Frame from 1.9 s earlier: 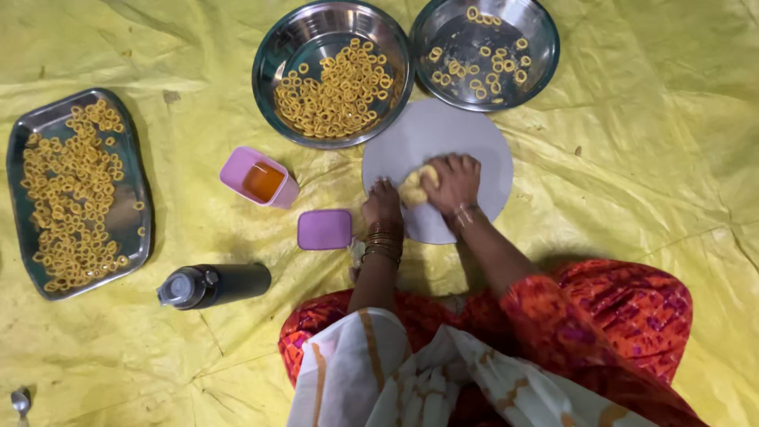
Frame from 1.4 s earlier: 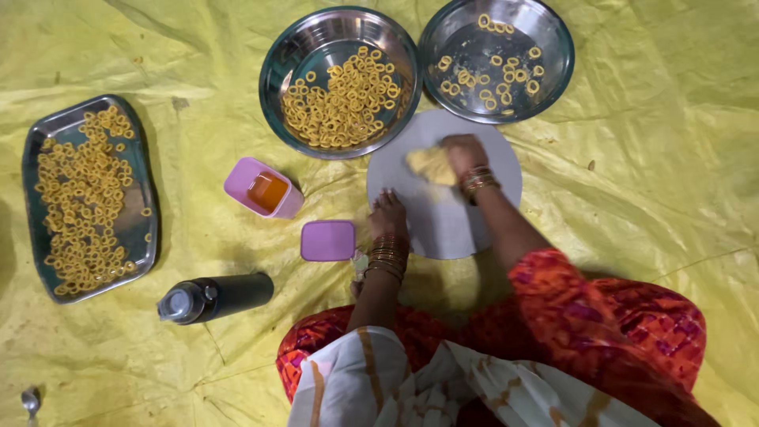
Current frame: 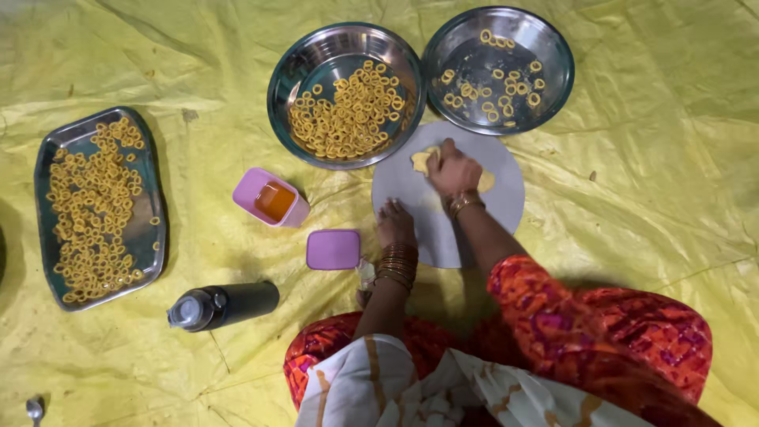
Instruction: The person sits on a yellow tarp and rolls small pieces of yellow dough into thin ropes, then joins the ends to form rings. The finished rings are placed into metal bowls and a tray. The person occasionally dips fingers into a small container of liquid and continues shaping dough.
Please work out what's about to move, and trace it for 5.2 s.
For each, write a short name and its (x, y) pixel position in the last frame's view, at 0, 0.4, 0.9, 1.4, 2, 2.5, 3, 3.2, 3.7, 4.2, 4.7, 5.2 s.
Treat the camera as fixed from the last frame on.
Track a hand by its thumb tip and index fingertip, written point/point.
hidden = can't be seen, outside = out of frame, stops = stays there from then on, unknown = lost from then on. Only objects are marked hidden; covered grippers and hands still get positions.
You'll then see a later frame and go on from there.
large lump of yellow dough: (448, 168) (456, 169) (451, 171) (419, 150) (424, 155) (421, 149) (419, 144) (422, 150) (433, 156) stops
purple plastic lid: (333, 249) (333, 249) (333, 249) (333, 249) (333, 249) (333, 249) (333, 249) (333, 249) (333, 249) (349, 255) (341, 217) (286, 199)
small piece of yellow dough: hidden hidden hidden hidden hidden hidden hidden (459, 179) (463, 231) stops
left hand: (400, 220)/(394, 197) (402, 223)/(399, 198) (405, 220)/(400, 195) (401, 218)/(395, 197) (404, 207)/(394, 201) (436, 163)/(434, 141) (436, 157)/(432, 137) (438, 175)/(436, 147) (399, 199)/(401, 194) (341, 259)/(339, 228) (323, 214)/(320, 204) (265, 214)/(272, 207)
right hand: (436, 150)/(442, 151) (432, 187)/(443, 193) (467, 180)/(482, 168) (430, 165)/(422, 132) (452, 158)/(449, 128) (445, 162)/(448, 128) (441, 159)/(449, 146) (450, 183)/(458, 171) (459, 236)/(467, 218) (460, 231)/(465, 219) stops

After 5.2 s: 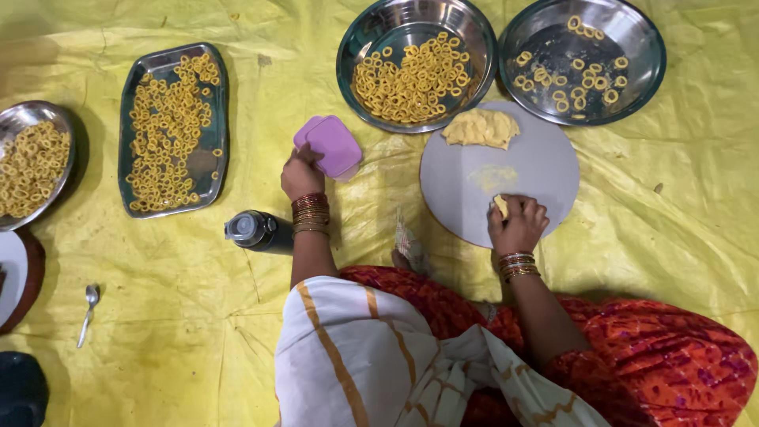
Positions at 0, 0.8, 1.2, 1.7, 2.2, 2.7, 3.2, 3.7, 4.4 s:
purple plastic lid: (333, 146) (323, 137) (319, 134) (313, 130) (327, 137) (321, 130) (334, 142) (326, 139) (323, 139)
left hand: (312, 158)/(319, 152) (345, 147)/(329, 123) (317, 138)/(308, 126) (316, 135)/(306, 133) (324, 141)/(314, 142) (327, 139)/(321, 136) (353, 163)/(353, 160) (349, 162)/(346, 158) (346, 160)/(346, 157)

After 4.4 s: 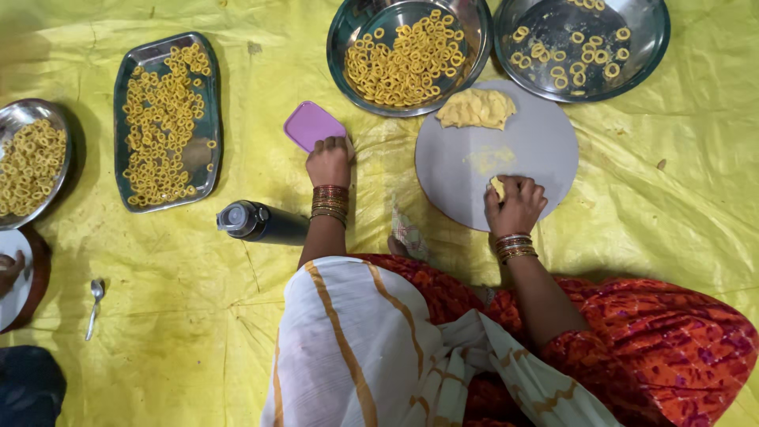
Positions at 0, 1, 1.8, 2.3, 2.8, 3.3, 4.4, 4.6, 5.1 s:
small piece of yellow dough: (497, 187) (497, 188) (498, 187) (504, 191) (511, 195) (517, 199) (527, 202) (523, 208) (508, 196)
left hand: (340, 147)/(340, 144) (348, 137)/(346, 137) (356, 145)/(349, 141) (450, 209)/(445, 169) (443, 182)/(440, 164) (444, 177)/(443, 162) (444, 177)/(446, 157) (447, 176)/(449, 159) (496, 198)/(502, 180)
right hand: (492, 189)/(499, 179) (491, 190)/(499, 180) (493, 189)/(501, 179) (488, 186)/(510, 169) (505, 92)/(559, 66) (459, 205)/(501, 178) (458, 199)/(501, 162) (461, 218)/(487, 180) (512, 200)/(505, 185)

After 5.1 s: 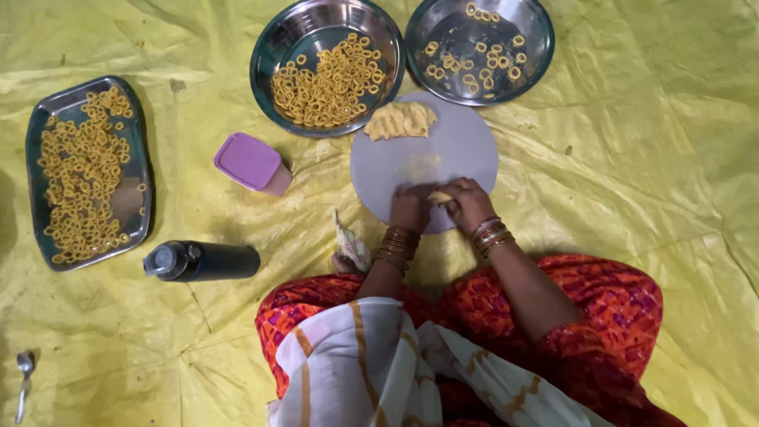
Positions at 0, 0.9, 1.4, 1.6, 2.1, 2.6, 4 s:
small piece of yellow dough: (440, 197) (413, 166) (430, 125) (430, 118) (428, 103) stops
left hand: (433, 201)/(436, 184) (413, 171)/(424, 167) (426, 169)/(407, 147) (414, 167)/(396, 149) (398, 175)/(365, 153) (394, 175)/(366, 156) (364, 168)/(351, 154)
right hand: (447, 201)/(438, 187) (454, 176)/(445, 155) (451, 137)/(451, 131) (445, 131)/(443, 115) (409, 199)/(441, 166) (412, 145)/(447, 114) (404, 200)/(423, 169)

